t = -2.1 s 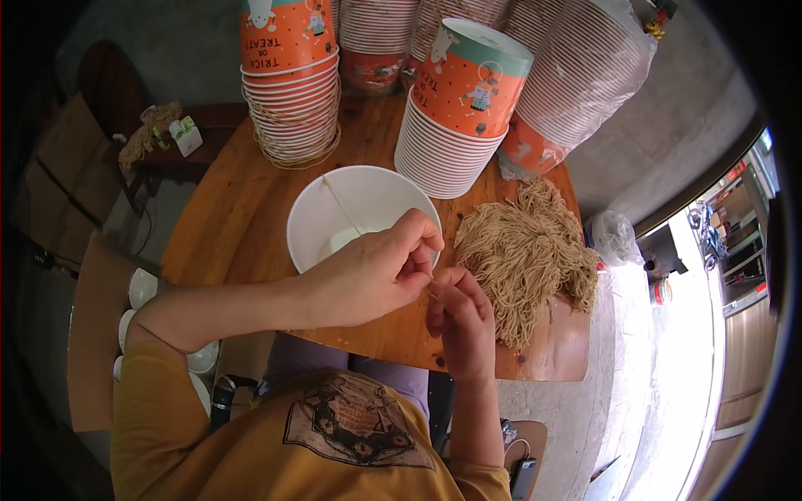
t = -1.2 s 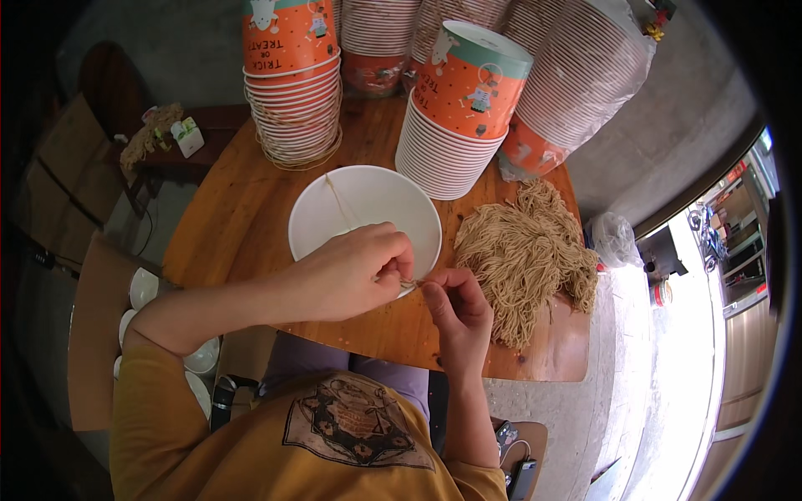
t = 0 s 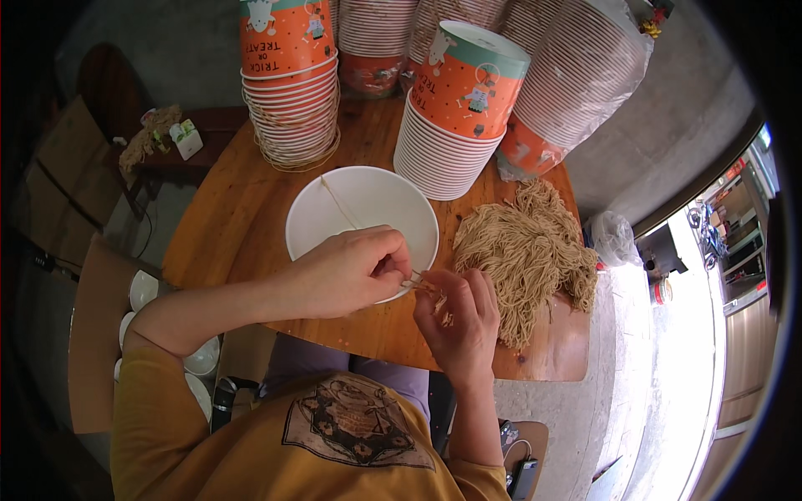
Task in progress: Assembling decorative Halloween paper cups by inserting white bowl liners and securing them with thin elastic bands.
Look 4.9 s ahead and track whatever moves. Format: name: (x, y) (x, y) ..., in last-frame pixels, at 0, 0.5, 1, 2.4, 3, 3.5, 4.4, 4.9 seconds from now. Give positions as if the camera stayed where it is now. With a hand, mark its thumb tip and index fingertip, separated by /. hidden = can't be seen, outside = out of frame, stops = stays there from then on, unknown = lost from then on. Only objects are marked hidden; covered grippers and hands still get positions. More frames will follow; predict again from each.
orange Halloween paper bucket: (362, 228) (363, 226) (357, 232) (386, 235) (209, 81) (193, 218) outside (297, 1)
thin tan string: (353, 225) (407, 255) (407, 251) (415, 223) (304, 191) (214, 169) hidden hidden
left hand: (397, 278)/(397, 271) (392, 276)/(387, 268) (372, 302)/(368, 281) (330, 286)/(333, 278) (88, 205)/(81, 164) (167, 178)/(166, 156) (92, 157)/(103, 147) (182, 196)/(189, 196)
right hand: (426, 293)/(435, 280) (428, 299)/(434, 292) (447, 303)/(454, 285) (421, 257)/(423, 244) (279, 79)/(284, 85) (255, 208)/(257, 200) outside/(289, 5) (332, 25)/(321, 36)

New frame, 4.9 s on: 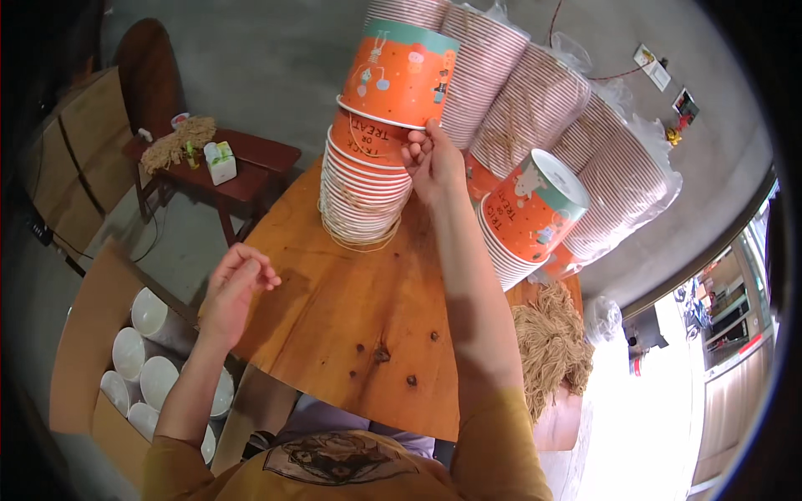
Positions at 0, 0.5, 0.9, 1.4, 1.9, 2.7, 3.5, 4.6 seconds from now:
orange Halloween paper bucket: (399, 75) (381, 104) stops
orange Halloween paper bucket: (534, 205) (526, 207) (543, 195) (578, 258) (452, 318) (469, 328) (469, 328) (461, 328)
thin tan string: hidden hidden hidden hidden hidden (482, 404) (448, 398) (453, 376)
left hand: (253, 263)/(261, 263) (342, 305)/(349, 306) (410, 333)/(414, 332) (504, 347)/(521, 325) (433, 368)/(455, 357) (463, 413)/(478, 397) (442, 400)/(440, 393) (448, 375)/(463, 366)
right hand: (430, 119)/(418, 127) (543, 186)/(557, 179) (570, 166)/(580, 163) (636, 315)/(633, 315) (528, 390)/(531, 391) (481, 413)/(490, 410) (447, 402)/(450, 401) (459, 374)/(468, 378)

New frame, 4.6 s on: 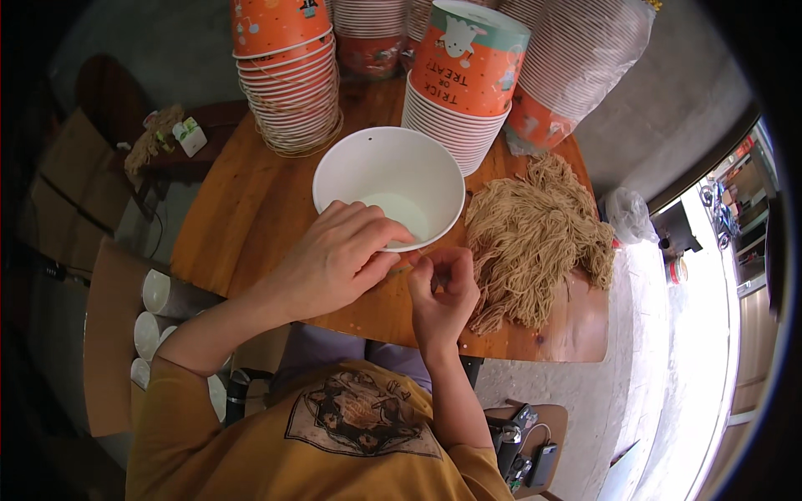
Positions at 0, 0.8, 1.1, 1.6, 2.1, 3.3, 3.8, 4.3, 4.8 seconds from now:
orange Halloween paper bucket: (388, 192) (392, 192) (378, 195) (364, 195) (310, 203) (305, 196) stops
thin tan string: (411, 263) (415, 260) (421, 248) (432, 229) (377, 228) (392, 226) (384, 239) (376, 228) (412, 218)
left hand: (389, 256)/(401, 240) (392, 253)/(404, 231) (407, 239)/(412, 236) (405, 215)/(401, 211) (371, 236)/(383, 212) (385, 231)/(396, 208) (382, 233)/(384, 233) (397, 236)/(397, 235) (407, 243)/(409, 250)
right hand: (419, 259)/(431, 264) (416, 256)/(427, 260) (415, 254)/(428, 257) (437, 232)/(442, 227) (380, 234)/(376, 241) (402, 231)/(406, 223) (383, 250)/(390, 243) (382, 237)/(376, 217) (419, 205)/(414, 189)

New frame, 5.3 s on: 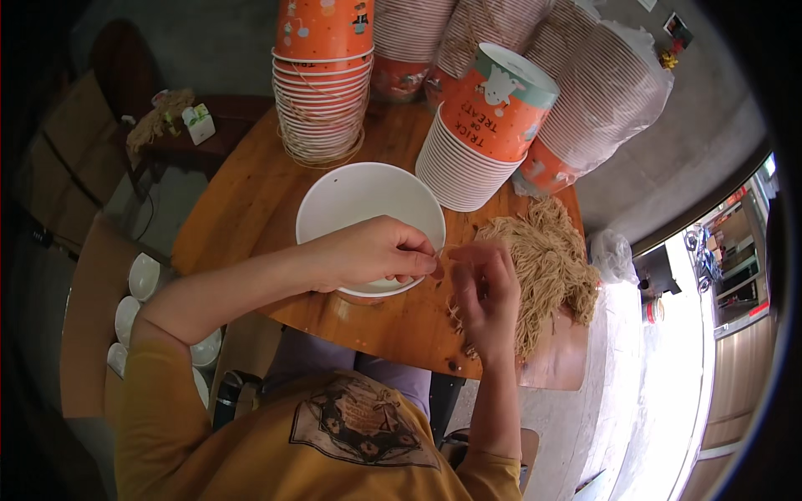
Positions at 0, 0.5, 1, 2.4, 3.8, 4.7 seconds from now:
thin tan string: (442, 254) (437, 273) (446, 277) (424, 276) (448, 286) (448, 290)
left hand: (433, 270)/(430, 280) (433, 266)/(436, 269) (422, 277)/(433, 262) (416, 277)/(412, 267) (444, 281)/(446, 248) (443, 284)/(448, 242)
right hand: (449, 266)/(455, 252) (430, 281)/(444, 284) (466, 280)/(464, 271) (424, 287)/(435, 283) (462, 300)/(460, 285) (454, 295)/(462, 284)

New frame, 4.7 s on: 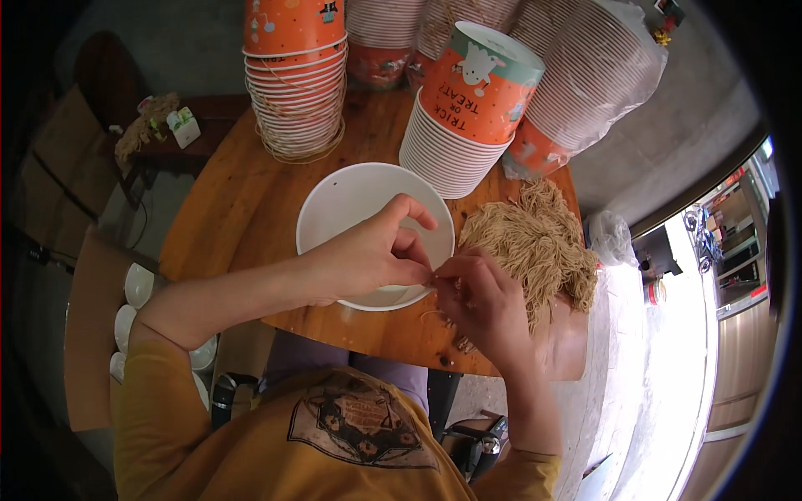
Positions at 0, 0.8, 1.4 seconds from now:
right hand: (440, 289)/(447, 277) (446, 293)/(440, 278) (448, 274)/(445, 275)

